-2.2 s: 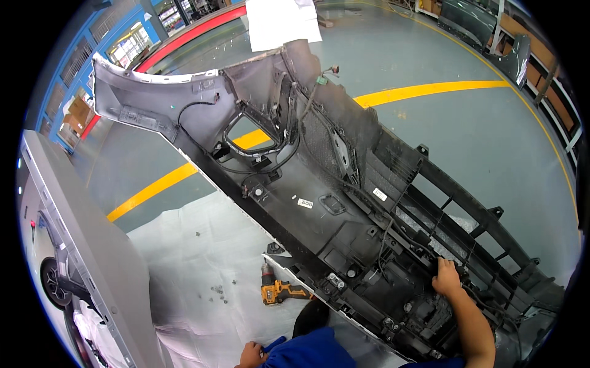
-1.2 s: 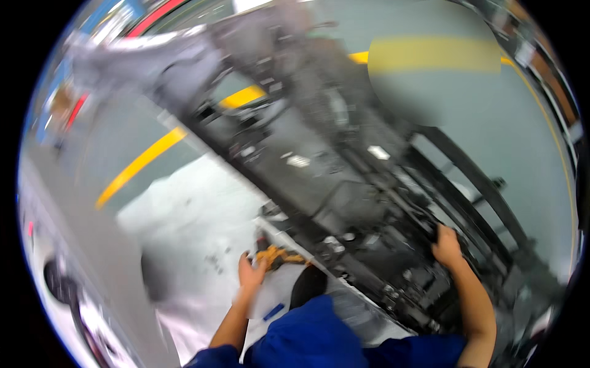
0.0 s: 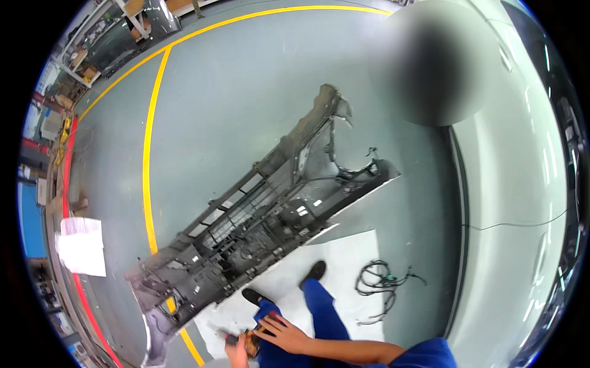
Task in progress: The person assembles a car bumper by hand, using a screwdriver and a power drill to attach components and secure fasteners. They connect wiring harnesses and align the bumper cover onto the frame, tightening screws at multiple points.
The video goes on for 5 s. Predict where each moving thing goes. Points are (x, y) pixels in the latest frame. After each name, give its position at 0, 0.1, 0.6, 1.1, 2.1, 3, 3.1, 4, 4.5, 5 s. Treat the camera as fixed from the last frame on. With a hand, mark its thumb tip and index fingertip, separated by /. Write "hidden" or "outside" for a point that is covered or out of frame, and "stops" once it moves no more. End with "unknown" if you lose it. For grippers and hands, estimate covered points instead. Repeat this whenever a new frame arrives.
orange and black cordless drill: (253, 340) (285, 331) (424, 234) (459, 118) (315, 7) (130, 69) (122, 80) (82, 242) (97, 294) (118, 300)
left hand: (243, 332)/(242, 333) (275, 325)/(275, 328) (402, 186)/(409, 194) (424, 90)/(433, 92) (300, 34)/(301, 30) (124, 104)/(123, 99) (117, 115)/(116, 110) (101, 257)/(98, 257) (116, 288)/(118, 289) (131, 283)/(135, 282)
right hand: (277, 336)/(259, 327) (294, 329)/(279, 318) (438, 234)/(434, 204) (467, 109)/(456, 93) outside/(302, 3) (130, 62)/(124, 74) (121, 74)/(117, 85) (76, 238)/(80, 246) (98, 288)/(101, 287) (119, 291)/(121, 288)

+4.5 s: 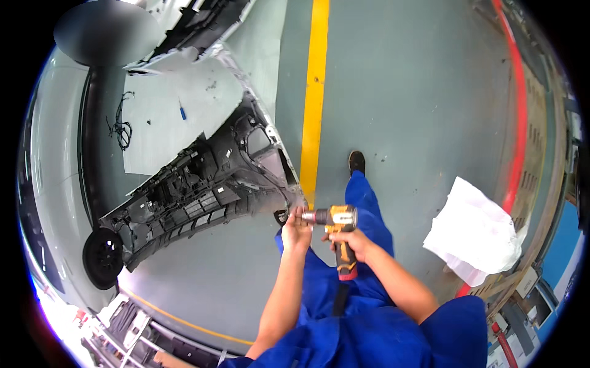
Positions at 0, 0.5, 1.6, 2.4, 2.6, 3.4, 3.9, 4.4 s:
orange and black cordless drill: (342, 227) (342, 185) (338, 178) (339, 184) (341, 178) (325, 142) stops
left hand: (292, 213)/(296, 208) (301, 194)/(301, 190) (290, 200)/(298, 192) (295, 198)/(298, 195) (298, 196)/(300, 194) (282, 154)/(283, 153) (278, 153)/(282, 151) (271, 158)/(280, 153)
right hand: (331, 237)/(326, 232) (337, 189)/(333, 191) (335, 185)/(331, 187) (336, 190)/(332, 192) (339, 183)/(334, 186) (323, 150)/(317, 151) stops

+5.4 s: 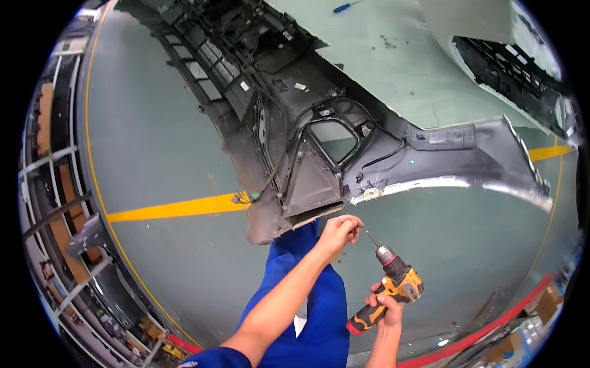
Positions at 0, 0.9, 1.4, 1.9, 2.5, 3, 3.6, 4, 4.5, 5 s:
orange and black cordless drill: (396, 287) (320, 190) (319, 187) (312, 189) (340, 196) (362, 199) (360, 199) (359, 200) (352, 206) (350, 209)
left hand: (355, 222)/(360, 224) (309, 163)/(315, 163) (305, 163)/(310, 164) (310, 160)/(313, 169) (312, 161)/(308, 172) (336, 171)/(340, 176) (340, 192)/(352, 192) (341, 190)/(351, 191) (336, 176)/(338, 177) (347, 180)/(346, 180)
right hand: (379, 297)/(384, 276) (333, 186)/(320, 167) (331, 184)/(319, 165) (321, 184)/(315, 169) (352, 190)/(339, 173) (375, 192)/(361, 179) (373, 191)/(359, 179) (374, 192)/(359, 179) (363, 198)/(355, 186) (363, 202)/(354, 188)

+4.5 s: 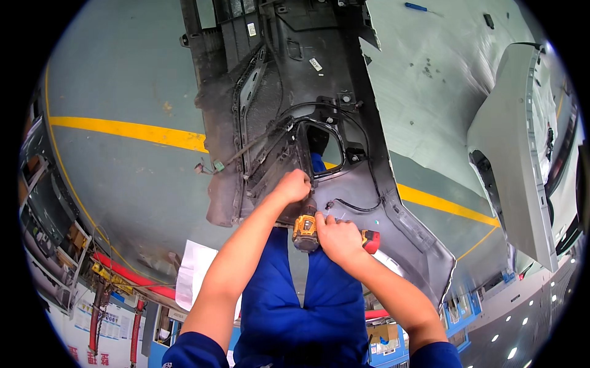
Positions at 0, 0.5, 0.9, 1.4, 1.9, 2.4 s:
orange and black cordless drill: (314, 233) (312, 234) (312, 239) (323, 233) (339, 187) (335, 169)
left hand: (307, 185)/(308, 181) (315, 192)/(314, 186) (315, 189)/(315, 186) (317, 189)/(314, 183) (311, 126)/(317, 130) (330, 123)/(337, 124)
right hand: (326, 231)/(323, 214) (325, 234)/(322, 216) (324, 236)/(321, 217) (339, 235)/(331, 213) (347, 197)/(349, 164) (340, 183)/(349, 153)

